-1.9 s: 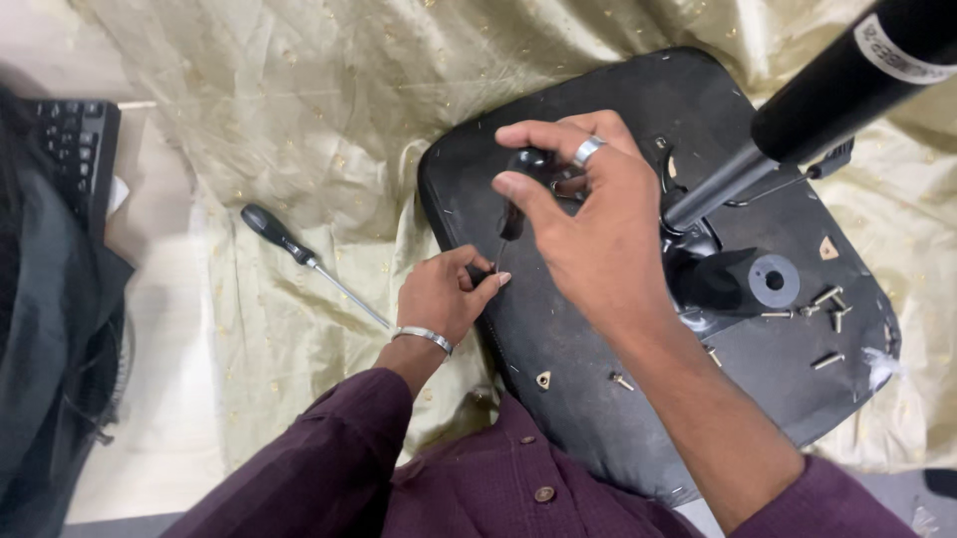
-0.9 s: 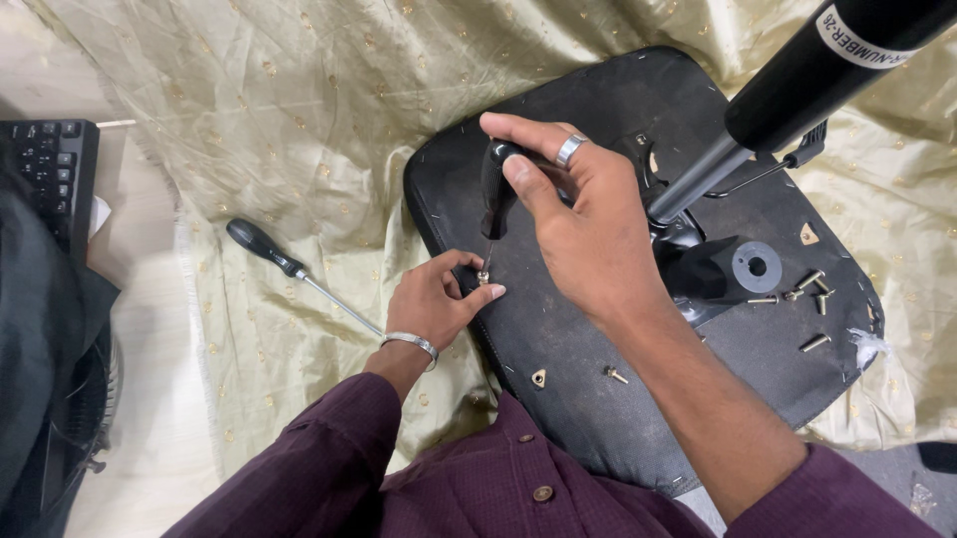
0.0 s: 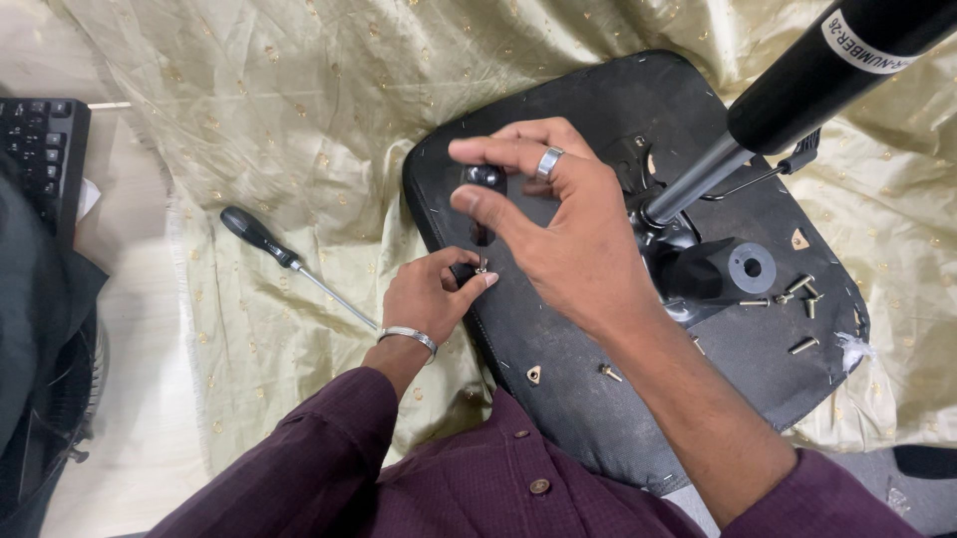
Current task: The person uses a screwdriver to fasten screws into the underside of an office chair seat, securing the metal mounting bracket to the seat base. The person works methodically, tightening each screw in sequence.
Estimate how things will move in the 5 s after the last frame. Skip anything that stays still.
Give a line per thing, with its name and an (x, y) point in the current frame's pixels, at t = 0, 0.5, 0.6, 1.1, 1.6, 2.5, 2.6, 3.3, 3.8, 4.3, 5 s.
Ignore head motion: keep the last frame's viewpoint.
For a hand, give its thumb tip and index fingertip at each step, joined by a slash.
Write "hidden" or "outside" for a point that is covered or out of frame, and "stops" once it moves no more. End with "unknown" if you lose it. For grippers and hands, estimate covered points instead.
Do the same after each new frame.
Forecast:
black-handled screwdriver with thin shaft: (483, 224) (487, 225) (495, 224) (492, 222) (494, 220) (498, 221) (498, 215) (481, 208) (471, 221) (482, 214) (494, 200)
right hand: (469, 200)/(459, 158) (459, 201)/(458, 166) (468, 195)/(479, 177) (477, 202)/(478, 162) (485, 192)/(487, 146) (494, 187)/(492, 153) (499, 174)/(492, 118) (484, 173)/(462, 129) (457, 180)/(446, 133) (470, 172)/(463, 127) (488, 159)/(477, 121)

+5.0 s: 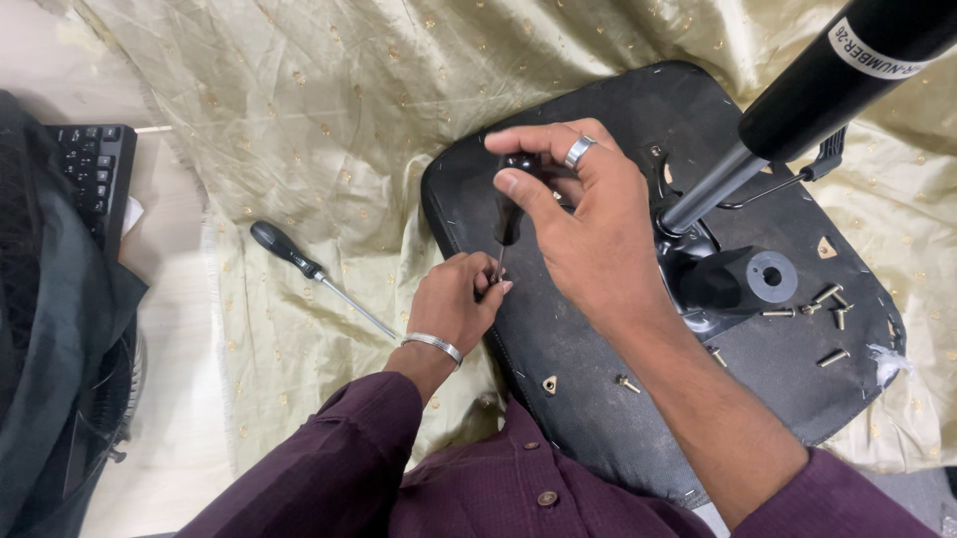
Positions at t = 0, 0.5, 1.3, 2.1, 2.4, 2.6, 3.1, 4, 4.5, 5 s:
right hand: (503, 178)/(493, 143) (498, 186)/(475, 137) (501, 188)/(496, 148) (505, 191)/(483, 152) (478, 199)/(480, 161) (498, 187)/(489, 149) (513, 186)/(500, 143) (499, 185)/(483, 149) (508, 173)/(499, 123) (509, 183)/(497, 134)

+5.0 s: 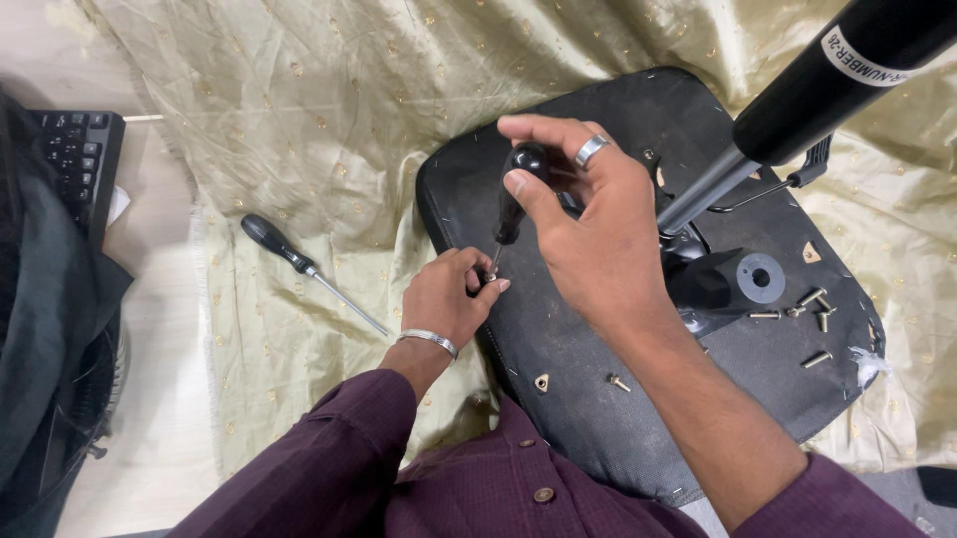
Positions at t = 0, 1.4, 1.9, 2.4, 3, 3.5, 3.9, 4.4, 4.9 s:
black-handled screwdriver with thin shaft: (510, 214) (503, 217) (506, 212) (491, 223) (494, 233) (503, 236) (494, 237) (492, 246) (504, 237)
right hand: (512, 181)/(502, 132) (503, 184)/(486, 145) (518, 192)/(501, 129) (499, 214)/(480, 167) (489, 199)/(484, 158) (503, 209)/(511, 174) (490, 213)/(492, 166) (482, 217)/(488, 177) (494, 210)/(500, 171)

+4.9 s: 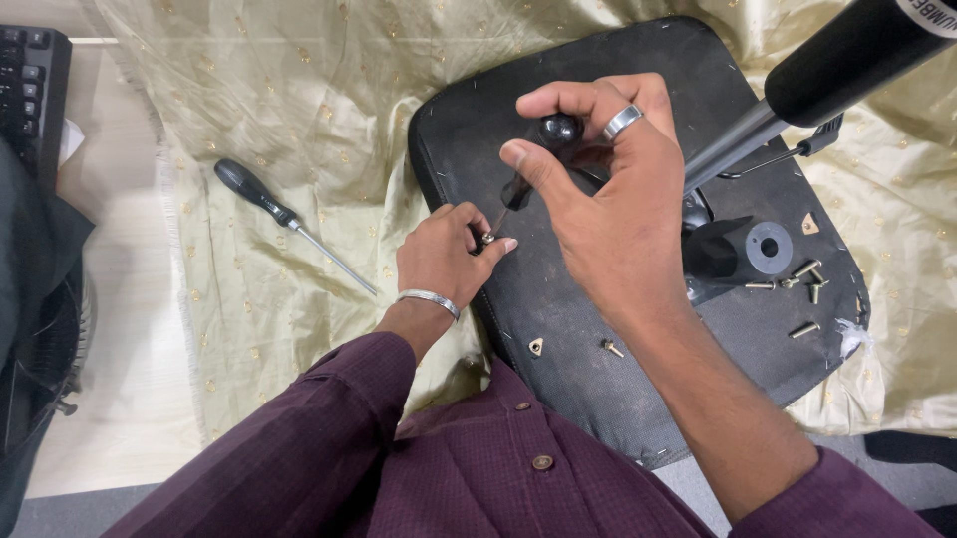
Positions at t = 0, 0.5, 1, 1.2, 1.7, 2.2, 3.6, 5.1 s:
right hand: (512, 150)/(522, 103) (521, 140)/(539, 95) (505, 150)/(525, 104) (537, 151)/(536, 83) (532, 148)/(542, 92) (528, 144)/(534, 98) (528, 148)/(521, 81) (543, 159)/(528, 94)

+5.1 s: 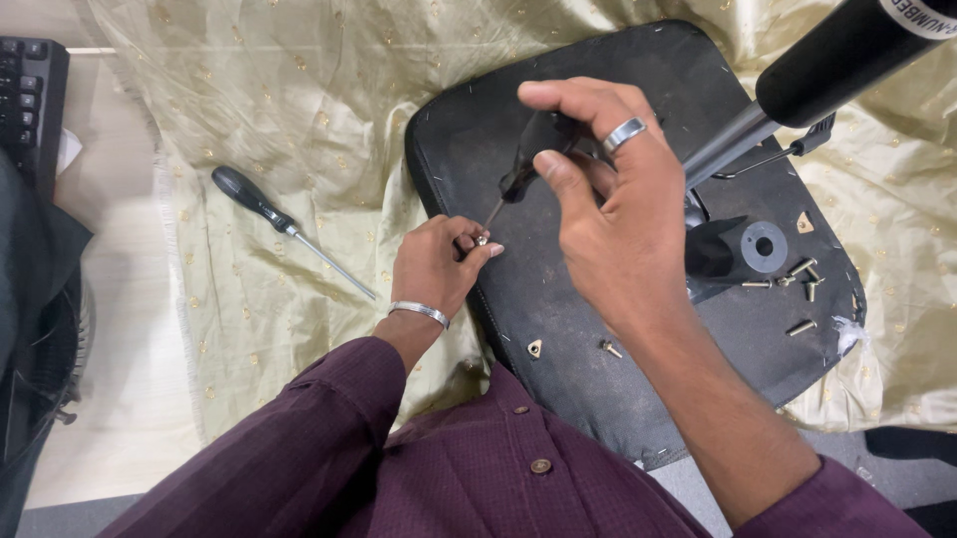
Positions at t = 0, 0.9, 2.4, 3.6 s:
black-handled screwdriver with thin shaft: (523, 167) (656, 140) (620, 108) (611, 80)
short silver screw: (481, 239) (577, 290) stops
left hand: (500, 253)/(481, 239) (583, 283)/(577, 260) (570, 252)/(541, 150) (556, 110)/(555, 92)
right hand: (541, 160)/(526, 96) (673, 138)/(722, 59) (634, 69)/(696, 23) (630, 51)/outside

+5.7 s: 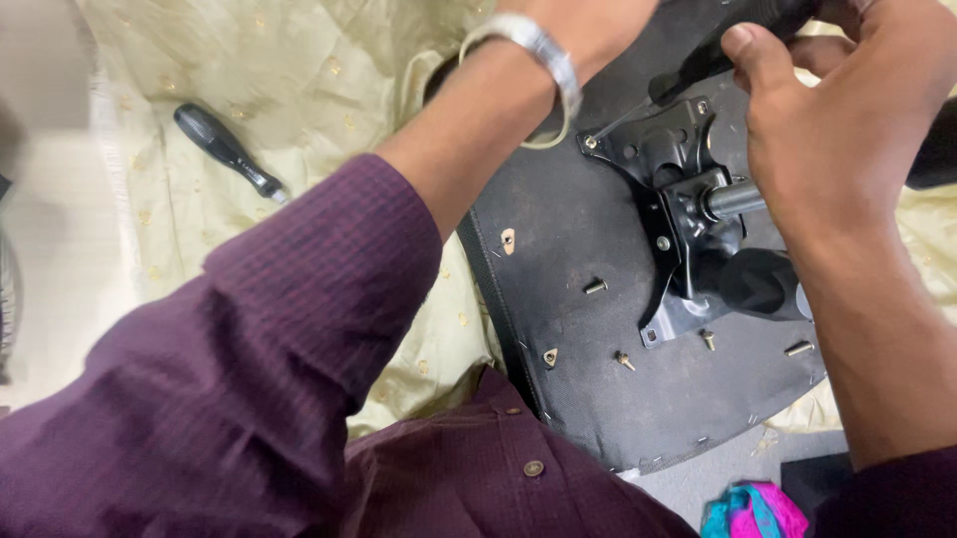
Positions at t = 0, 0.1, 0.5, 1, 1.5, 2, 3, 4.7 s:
black-handled screwdriver with thin shaft: (695, 67) (693, 65) (681, 59) (680, 69) (678, 64) (682, 59) (675, 56) (675, 54)
right hand: (752, 58)/(778, 13) (752, 54)/(777, 18) (747, 29)/(773, 24) (742, 41)/(792, 46) (750, 32)/(822, 15) (770, 25)/(822, 16) (738, 7)/(771, 14) (754, 16)/outside

